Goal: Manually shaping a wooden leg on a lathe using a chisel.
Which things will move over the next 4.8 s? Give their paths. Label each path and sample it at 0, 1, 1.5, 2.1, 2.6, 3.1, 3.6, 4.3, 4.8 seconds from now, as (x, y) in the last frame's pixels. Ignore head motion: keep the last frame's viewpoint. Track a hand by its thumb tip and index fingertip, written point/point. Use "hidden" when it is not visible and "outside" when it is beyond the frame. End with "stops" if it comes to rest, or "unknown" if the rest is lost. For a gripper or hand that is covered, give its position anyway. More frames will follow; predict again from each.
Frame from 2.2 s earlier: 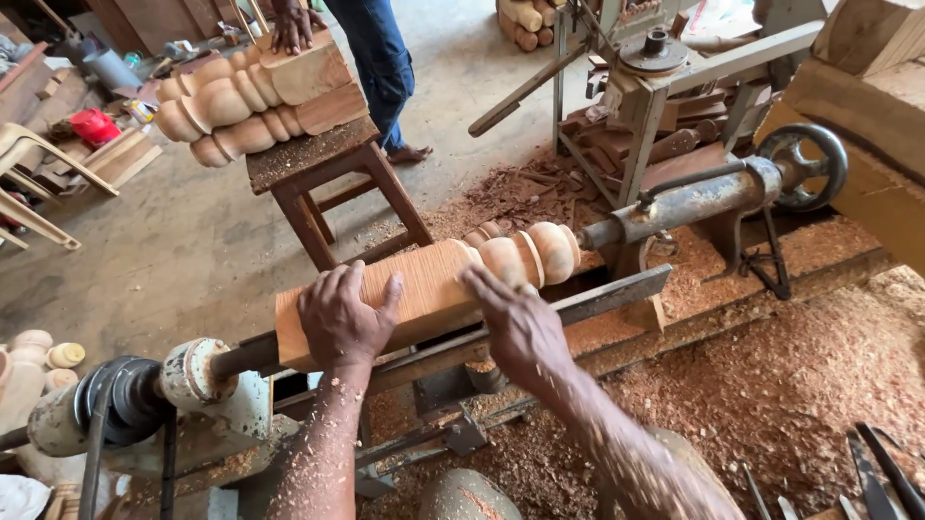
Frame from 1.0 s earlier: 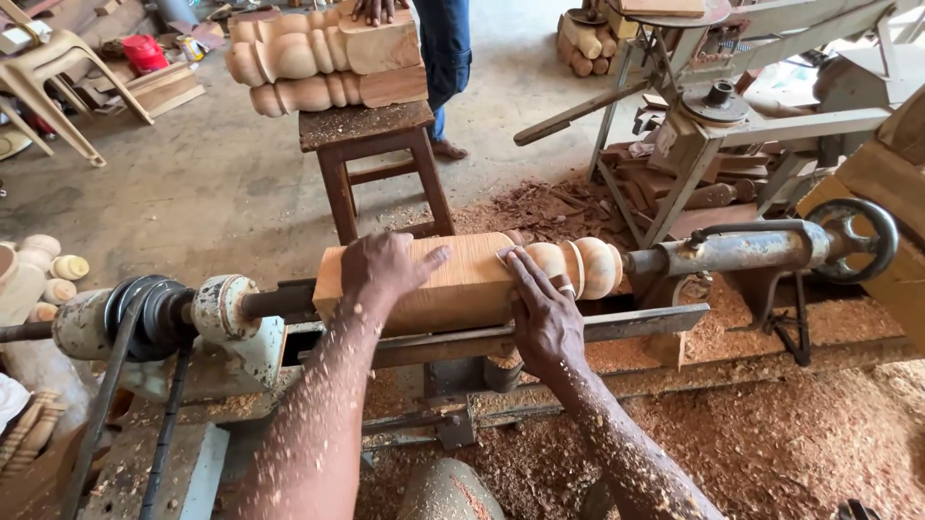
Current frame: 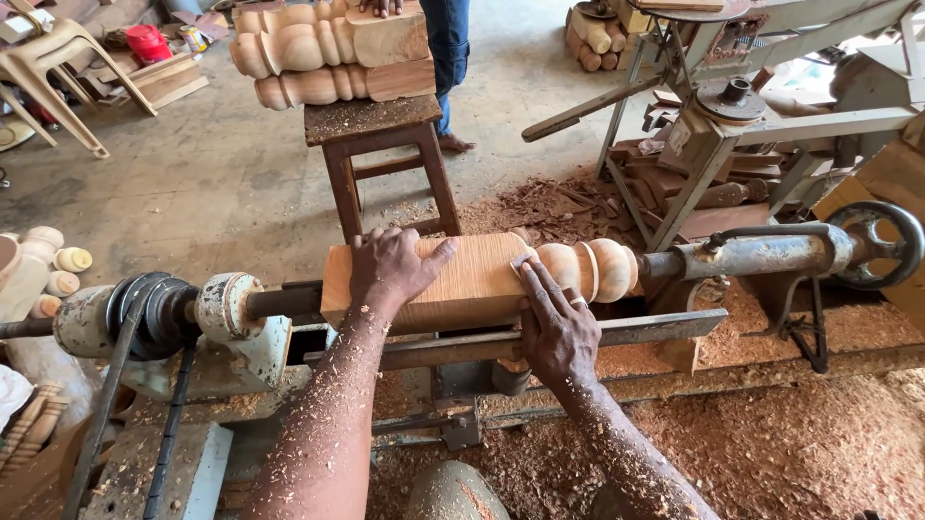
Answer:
small piece of sandpaper: (522, 261) (522, 284) (515, 262) (515, 266) (520, 266) (526, 292) (514, 271) (514, 282) (526, 285)
right hand: (523, 297)/(524, 263) (536, 316)/(524, 279) (535, 312)/(515, 271) (525, 303)/(518, 267) (525, 308)/(522, 272) (537, 321)/(531, 284) (533, 311)/(516, 275) (530, 321)/(522, 277) (536, 328)/(523, 288)

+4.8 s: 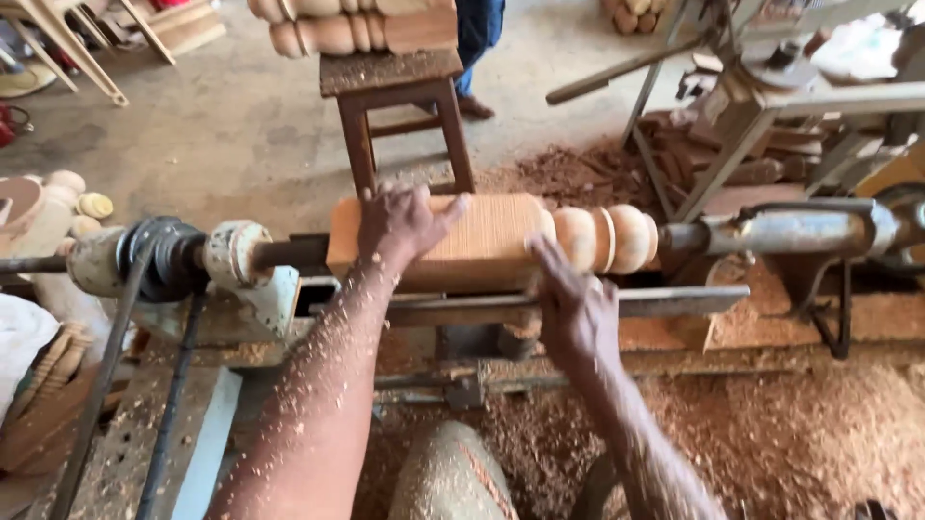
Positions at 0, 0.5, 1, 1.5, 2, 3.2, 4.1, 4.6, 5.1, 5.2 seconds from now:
small piece of sandpaper: (533, 241) (554, 332) (583, 337) (572, 275) (528, 241) (539, 232) (533, 228) (520, 194) (522, 245) (531, 211)
left hand: (461, 209)/(420, 199) (456, 212)/(420, 214) (448, 223)/(404, 222) (438, 226)/(402, 205) (437, 222)/(402, 204) (443, 178)/(420, 196) (446, 172)/(414, 173) (447, 178)/(421, 191) (449, 185)/(424, 202) (448, 189)/(424, 205)
right hand: (540, 286)/(530, 244) (575, 355)/(573, 322) (593, 343)/(582, 340) (556, 268)/(567, 258) (535, 243)/(540, 242) (536, 255)/(536, 225) (533, 240)/(527, 212) (520, 239)/(524, 204) (516, 241)/(520, 208) (516, 235)/(521, 201)

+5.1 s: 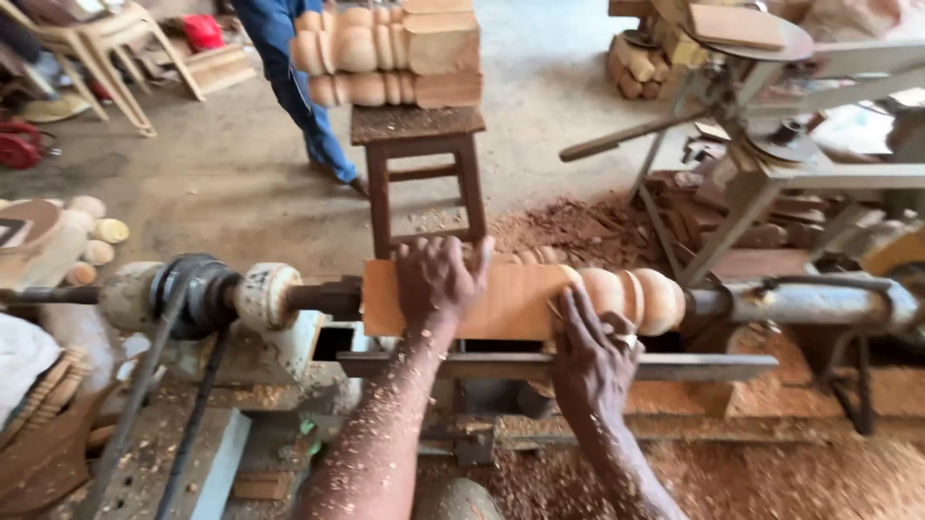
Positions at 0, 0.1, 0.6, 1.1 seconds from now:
turned wooden leg with square block: (520, 300) (524, 289) (506, 277) (518, 292)
small piece of sandpaper: (561, 296) (571, 263) (555, 238) (566, 256)

